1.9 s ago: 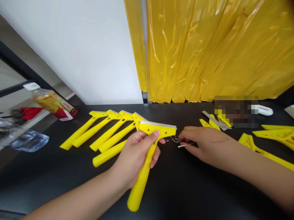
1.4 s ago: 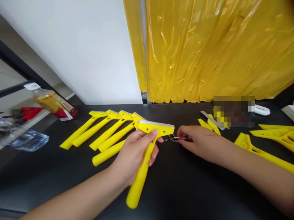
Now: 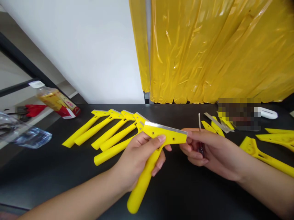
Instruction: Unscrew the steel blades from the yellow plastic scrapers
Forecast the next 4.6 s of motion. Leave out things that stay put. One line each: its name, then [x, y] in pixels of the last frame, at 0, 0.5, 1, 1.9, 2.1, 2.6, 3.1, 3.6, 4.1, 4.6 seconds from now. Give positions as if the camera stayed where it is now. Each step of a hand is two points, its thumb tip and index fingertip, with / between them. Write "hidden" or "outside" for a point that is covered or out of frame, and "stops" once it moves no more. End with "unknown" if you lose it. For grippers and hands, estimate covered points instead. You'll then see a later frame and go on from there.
yellow scraper with steel blade: [153, 160] [153, 162] [153, 161] [156, 165] [156, 165] [155, 164] [154, 162] [154, 163] [154, 162] [151, 155]
small screwdriver: [200, 138] [202, 139] [205, 139] [197, 141] [196, 141] [194, 144] [195, 142] [196, 137] [198, 137] [200, 137]
left hand: [166, 135]/[168, 148] [170, 138]/[168, 149] [168, 136]/[170, 152] [169, 139]/[172, 157] [169, 139]/[173, 158] [169, 140]/[172, 156] [168, 138]/[170, 153] [167, 137]/[168, 155] [168, 138]/[168, 154] [165, 131]/[165, 148]
right hand: [184, 133]/[186, 146] [185, 135]/[194, 151] [185, 137]/[189, 150] [182, 143]/[185, 150] [183, 144]/[184, 150] [178, 145]/[179, 151] [181, 142]/[179, 147] [182, 143]/[178, 141] [181, 145]/[183, 144] [184, 138]/[181, 139]

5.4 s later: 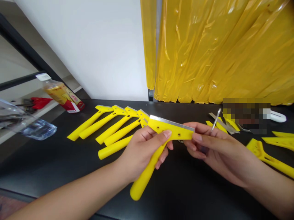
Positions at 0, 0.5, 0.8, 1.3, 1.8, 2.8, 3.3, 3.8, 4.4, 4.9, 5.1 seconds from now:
yellow scraper with steel blade: [157, 152] [157, 153] [157, 155] [149, 150] [149, 146] [148, 147] [149, 147] [152, 158] stops
small screwdriver: [211, 133] [217, 138] [214, 136] [205, 122] [199, 126] [190, 139] [195, 138] [216, 136] [211, 136] [210, 137] [208, 137]
small silver screw: hidden hidden hidden [173, 140] [173, 140] [173, 140] [178, 139] [178, 135] [175, 135] stops
left hand: [172, 130]/[171, 145] [173, 131]/[174, 147] [174, 134]/[171, 147] [164, 124]/[161, 138] [163, 122]/[159, 134] [162, 122]/[159, 133] [163, 122]/[159, 134] [168, 133]/[165, 141] [172, 137]/[170, 144] stops
right hand: [193, 134]/[183, 131] [189, 138]/[184, 126] [188, 135]/[186, 130] [193, 123]/[194, 123] [196, 135]/[196, 132] [186, 144]/[182, 142] [191, 143]/[188, 141] [207, 142]/[209, 135] [205, 143]/[205, 136] stops

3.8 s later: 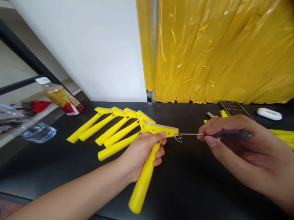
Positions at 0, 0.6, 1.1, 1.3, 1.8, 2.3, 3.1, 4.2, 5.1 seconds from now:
yellow scraper with steel blade: [151, 159] [152, 162] [152, 162] [152, 161] [154, 161] [146, 150] [143, 143] [144, 142] [151, 146]
small screwdriver: [214, 134] [209, 135] [207, 136] [206, 136] [208, 139] [199, 142] [192, 136] stops
small silver screw: [176, 134] [174, 135] [173, 136] [173, 137] [175, 139] [166, 130] [162, 125] [163, 123] [170, 124]
left hand: [167, 133]/[164, 141] [171, 137]/[169, 144] [171, 136]/[168, 144] [171, 136]/[168, 144] [174, 137]/[168, 148] [165, 130]/[155, 148] [159, 125]/[147, 145] [159, 124]/[148, 143] [153, 122]/[163, 125]
right hand: [206, 141]/[207, 134] [203, 142]/[203, 135] [201, 142]/[202, 136] [203, 141]/[202, 136] [205, 142]/[203, 140] [198, 148]/[202, 145] [196, 141]/[202, 147] [194, 140]/[199, 145] [186, 135]/[183, 135]

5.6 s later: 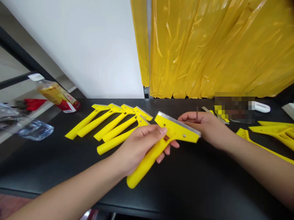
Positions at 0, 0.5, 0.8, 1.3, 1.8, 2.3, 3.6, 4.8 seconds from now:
yellow scraper with steel blade: [159, 147] [165, 149] [165, 149] [166, 150] [164, 148] [151, 138] [148, 134] [148, 136]
small screwdriver: [198, 121] [199, 121] [199, 121] [199, 123] [199, 121] [195, 108] [191, 120] [198, 115]
small silver screw: [184, 136] [187, 145] [188, 146] [188, 152] [186, 145] [172, 126] [166, 118] [165, 120]
left hand: [169, 129]/[172, 139] [177, 137]/[177, 147] [179, 139]/[178, 149] [178, 143]/[176, 152] [176, 135]/[171, 139] [162, 120]/[159, 125] [153, 112]/[152, 117] [150, 111]/[150, 117]
right hand: [177, 125]/[177, 128] [182, 124]/[179, 138] [181, 128]/[182, 141] [182, 136]/[173, 137] [180, 131]/[174, 133] [189, 109]/[187, 112] [183, 121]/[181, 122] [193, 115]/[192, 116]

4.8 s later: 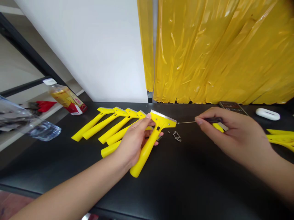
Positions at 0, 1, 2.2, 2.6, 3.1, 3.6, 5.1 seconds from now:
yellow scraper with steel blade: [152, 140] [158, 152] [152, 145] [153, 146] [152, 145] [152, 145] [142, 136]
small screwdriver: [203, 121] [200, 145] [189, 135] [192, 137] [191, 134] [191, 133] [199, 128]
small silver screw: [169, 125] [180, 141] hidden hidden hidden hidden hidden
small silver screw: [178, 123] [167, 131] [161, 124] [163, 125] [162, 124] [162, 125] hidden
left hand: [154, 115]/[155, 122] [166, 126]/[166, 137] [163, 126]/[158, 128] [165, 129]/[161, 132] [164, 128]/[160, 131] [165, 128]/[160, 130] [154, 124]/[155, 120]
right hand: [198, 121]/[197, 122] [197, 146]/[192, 146] [190, 138]/[191, 136] [193, 142]/[195, 141] [196, 138]/[193, 136] [190, 137]/[195, 138] [200, 136]/[198, 137]

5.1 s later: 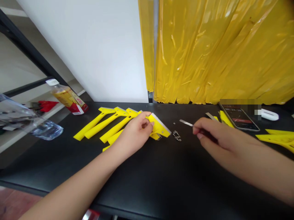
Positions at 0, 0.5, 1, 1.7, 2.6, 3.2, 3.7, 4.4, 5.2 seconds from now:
yellow scraper with steel blade: [143, 136] [140, 136] [143, 161] [130, 149] [123, 146] stops
small screwdriver: [198, 128] [208, 129] [222, 130] [194, 132] [217, 127] [218, 116] [216, 117] [197, 146] [205, 138]
yellow scraper handle without blade: hidden hidden [217, 146] [192, 148] [169, 154] [166, 160] [174, 170] [167, 165] [162, 160]
yellow plastic clamp plate: [206, 124] [206, 124] [206, 124] [206, 124] [210, 130] [202, 143] stops
loose steel blade: [217, 121] [217, 121] [217, 121] [217, 121] [217, 121] [215, 120] [215, 119] [194, 135] [190, 141]
small silver screw: hidden hidden hidden [146, 138] [143, 135] [140, 133] stops
left hand: [154, 123]/[155, 120] [149, 125]/[148, 112] [165, 145]/[176, 139] [135, 150]/[143, 138] [179, 135]/[179, 134] [182, 142]/[180, 142] [197, 158]/[193, 158] [179, 134]/[179, 148] [176, 132]/[177, 143]

